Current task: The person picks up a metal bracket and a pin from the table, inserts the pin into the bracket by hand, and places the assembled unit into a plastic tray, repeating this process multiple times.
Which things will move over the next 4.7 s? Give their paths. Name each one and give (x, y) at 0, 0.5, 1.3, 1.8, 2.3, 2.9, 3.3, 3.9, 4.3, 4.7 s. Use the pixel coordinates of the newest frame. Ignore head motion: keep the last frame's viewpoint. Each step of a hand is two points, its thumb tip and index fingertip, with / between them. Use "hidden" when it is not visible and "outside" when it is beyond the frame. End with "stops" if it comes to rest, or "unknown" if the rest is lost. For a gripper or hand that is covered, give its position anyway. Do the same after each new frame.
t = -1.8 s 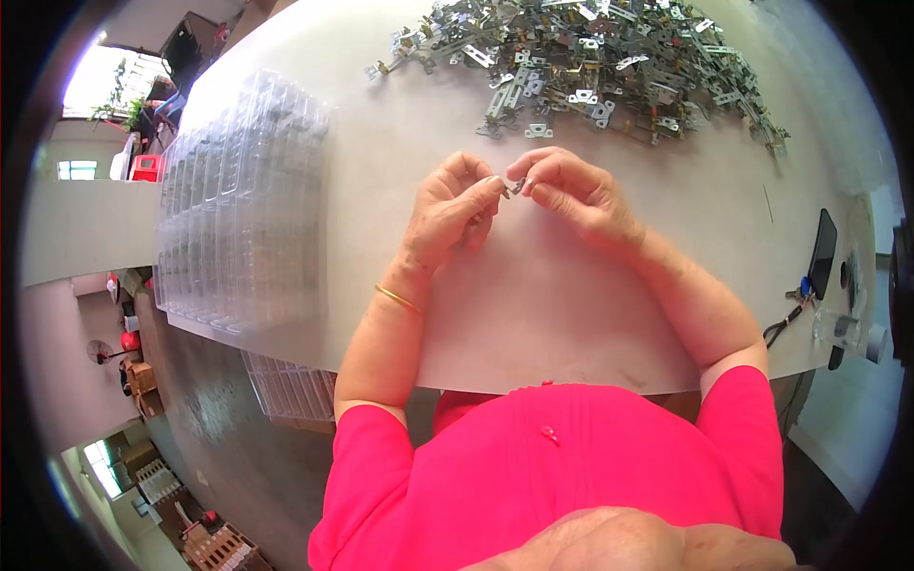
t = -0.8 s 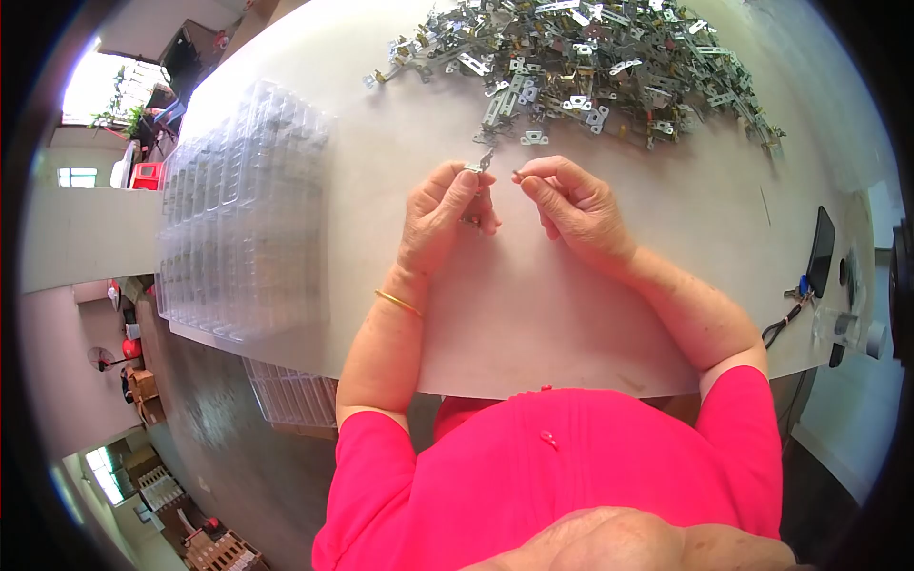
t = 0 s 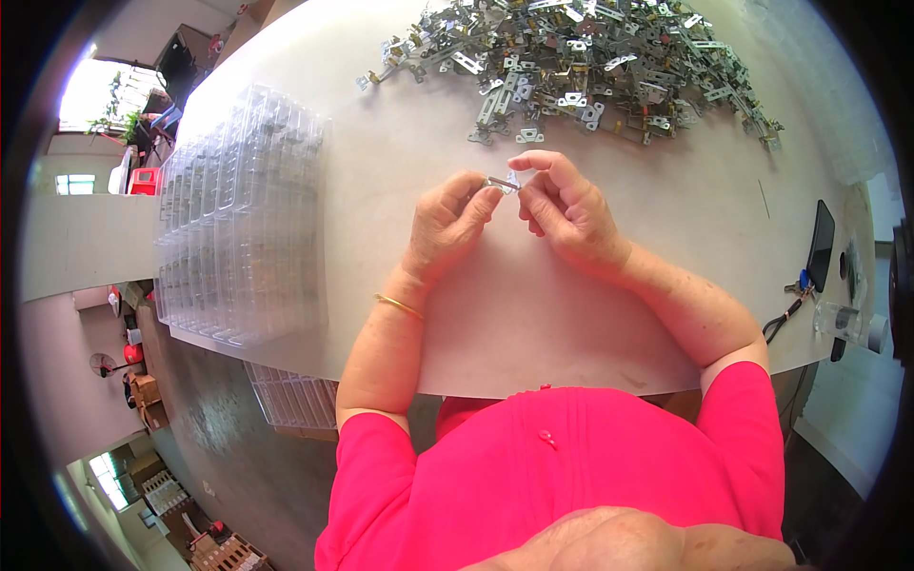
thin metal pin: (518, 186) (522, 175) (509, 173) (503, 186) (511, 183) (511, 170) (506, 191) (521, 158) stops
slotted metal bracket: (501, 183) (515, 198) (486, 180) (505, 202) (502, 190) (493, 166) (500, 169) (518, 183) (510, 183) (504, 177)
left hand: (493, 193)/(495, 196) (506, 202)/(506, 202) (473, 180)/(492, 193) (512, 214)/(507, 214) (505, 206)/(504, 190) (495, 195)/(489, 162) (506, 206)/(494, 161) (501, 217)/(509, 185) (503, 210)/(490, 179) (495, 204)/(486, 188)
right hand: (523, 194)/(514, 168) (527, 187)/(525, 175) (521, 187)/(518, 183) (522, 193)/(509, 184) (523, 190)/(515, 186) (527, 183)/(523, 174) (519, 199)/(519, 195) (532, 173)/(529, 164) (537, 162)/(528, 161) (538, 167)/(528, 162)

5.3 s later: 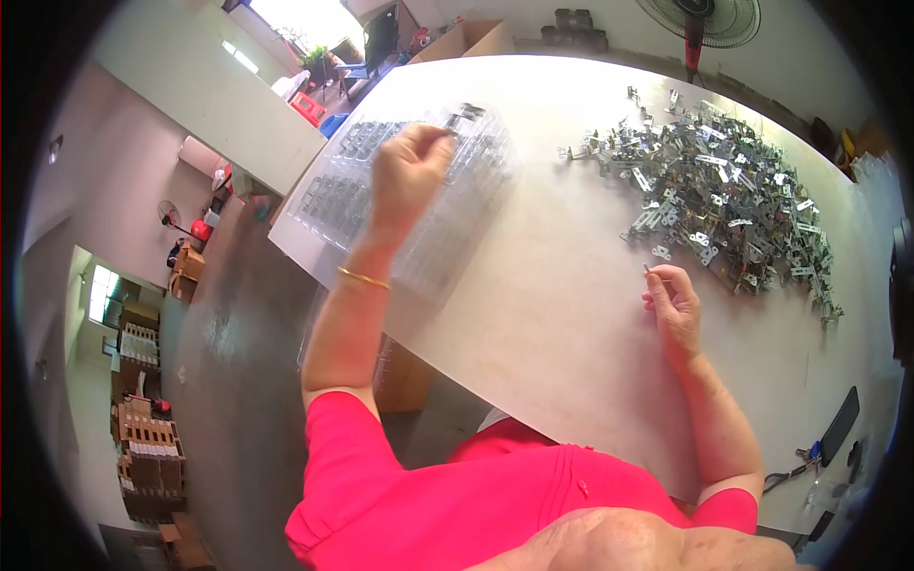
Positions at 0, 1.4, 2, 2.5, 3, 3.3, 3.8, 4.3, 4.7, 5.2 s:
slotted metal bracket: (463, 118) (426, 124) hidden hidden hidden hidden hidden hidden hidden hidden
slotted metal bracket: hidden hidden hidden (636, 145) (653, 138) (633, 225) (634, 263) (632, 270) (628, 278) (626, 264)
left hand: (448, 140)/(449, 136) (420, 126)/(412, 128) (616, 179)/(608, 180) (644, 154)/(625, 148) (660, 145)/(648, 144) (635, 189)/(634, 192) (630, 260)/(632, 262) (627, 273)/(627, 268) (631, 282)/(633, 276) (620, 262)/(624, 262)

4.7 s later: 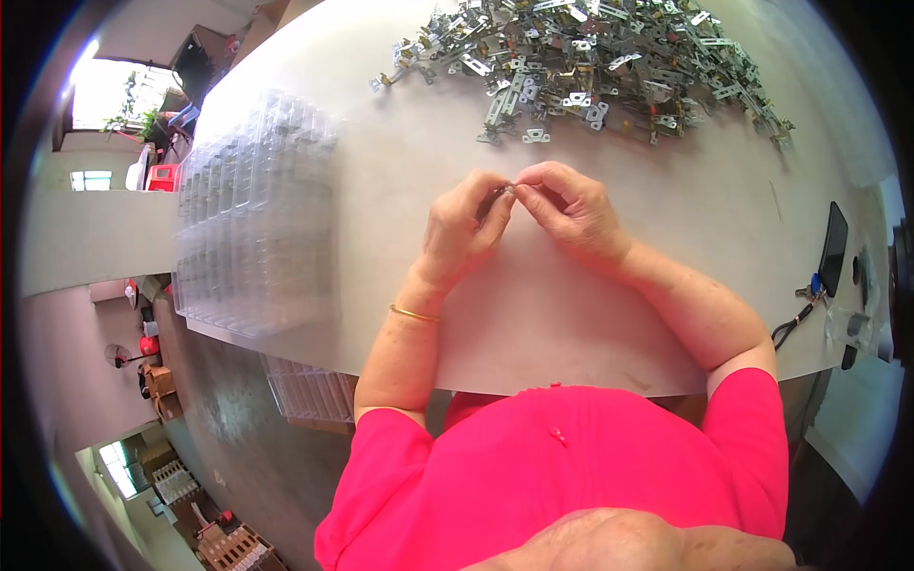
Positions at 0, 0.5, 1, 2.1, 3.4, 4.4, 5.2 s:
thin metal pin: (511, 187) (522, 164) (512, 174) (517, 178) (527, 158) (518, 184) (512, 171)
slotted metal bracket: (503, 191) (492, 177) (493, 180) (525, 221) (468, 172) (499, 183) (487, 175)
left hand: (508, 194)/(507, 187) (481, 179)/(488, 175) (483, 182)/(488, 176) (521, 225)/(506, 214) (451, 165)/(477, 163) (499, 189)/(496, 193) (478, 174)/(488, 194)
right hand: (524, 194)/(521, 189) (529, 177)/(528, 176) (526, 188)/(522, 182) (528, 187)/(518, 192) (535, 168)/(528, 165) (525, 193)/(516, 176) (524, 184)/(519, 181)

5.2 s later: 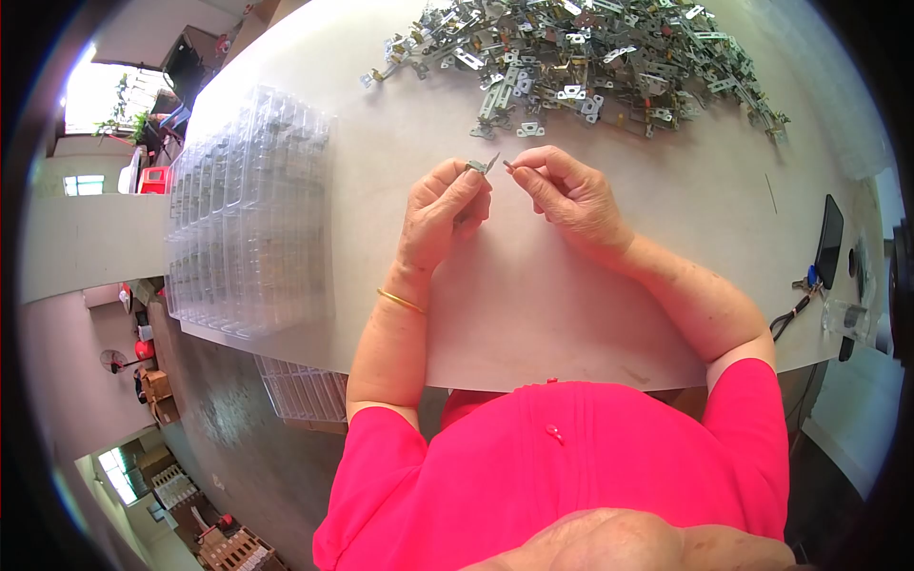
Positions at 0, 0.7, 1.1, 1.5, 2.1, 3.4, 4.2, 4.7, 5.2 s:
slotted metal bracket: (481, 168) (503, 186) (501, 208) (490, 192) (493, 160) (437, 143) (382, 143) (188, 266) (206, 262)
left hand: (473, 168)/(483, 188) (502, 196)/(500, 203) (513, 212)/(502, 210) (502, 196)/(499, 186) (492, 186)/(488, 173) (439, 161)/(427, 157) (385, 164)/(379, 163) (193, 281)/(196, 283) (208, 274)/(210, 279)

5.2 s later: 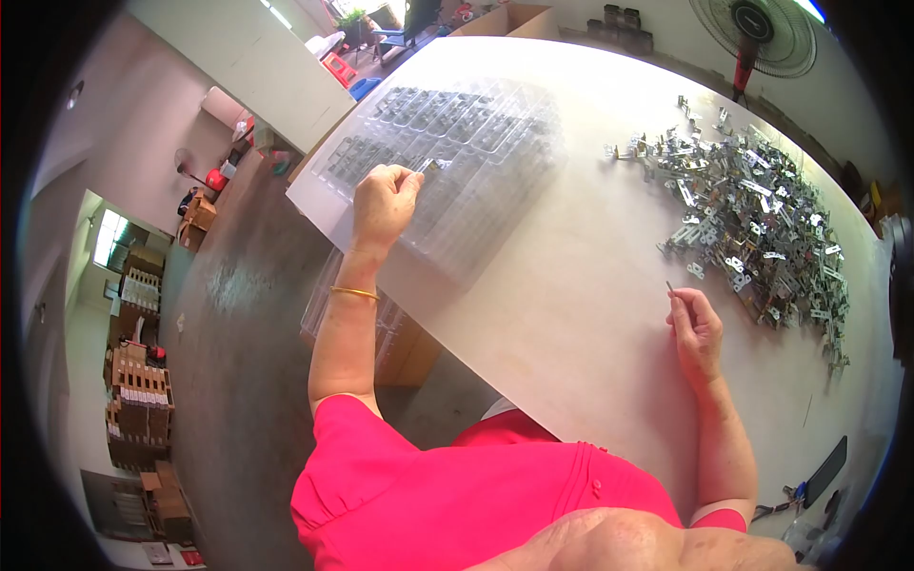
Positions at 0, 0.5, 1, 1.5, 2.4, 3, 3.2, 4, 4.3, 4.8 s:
thin metal pin: (668, 285) (668, 286) (669, 287) (668, 286) (672, 286) (674, 284) (689, 280) (664, 248) (666, 253) (664, 259)
slotted metal bracket: (624, 156) (624, 156) (624, 156) (620, 157) (627, 263) (642, 272) (664, 271) (655, 249) stops
left hand: (419, 176)/(413, 180) (432, 177)/(423, 175) (624, 174)/(624, 161) (617, 164)/(615, 155) (603, 254)/(611, 267) (636, 276)/(635, 265) (659, 272)/(652, 268) (642, 240)/(645, 254) (648, 243)/(644, 256) (647, 247)/(644, 256)
right hand: (674, 301)/(672, 298) (673, 301)/(671, 298) (673, 302)/(673, 298) (673, 302)/(673, 297) (679, 301)/(676, 297) (681, 298)/(676, 295) (692, 296)/(689, 288) (666, 265)/(667, 260) stops

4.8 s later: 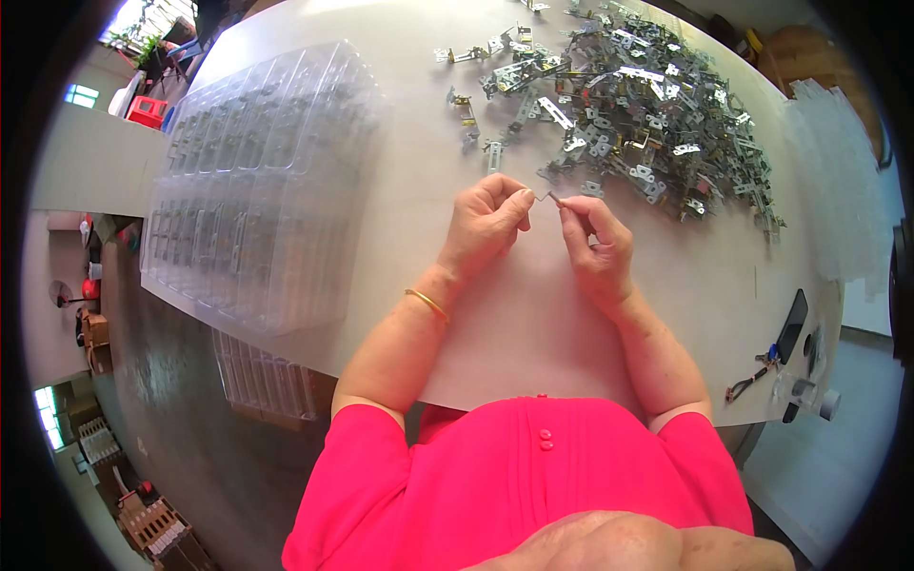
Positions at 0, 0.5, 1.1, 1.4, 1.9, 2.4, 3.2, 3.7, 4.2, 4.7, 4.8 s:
thin metal pin: (556, 200) (548, 202) (562, 197) (552, 197) (551, 201) (554, 202) (559, 211) (573, 196) (542, 209) (570, 194) (567, 193)
slotted metal bracket: (540, 196) (543, 210) (537, 196) (537, 191) (539, 196) (543, 204) (549, 217) (557, 227) (517, 223) (536, 193) (534, 195)
left hand: (529, 193)/(529, 202) (538, 212)/(532, 214) (530, 198)/(531, 205) (518, 185)/(524, 196) (523, 189)/(528, 198) unknown
right hand: (565, 213)/(565, 205) (557, 219)/(553, 205) (571, 208)/(565, 201) (559, 213)/(556, 210) (559, 216)/(560, 215) (562, 215)/(561, 215) (563, 213)/(547, 204) (576, 204)/(565, 205) (558, 227)/(555, 222) (579, 203)/(570, 199) (574, 203)/(564, 198)

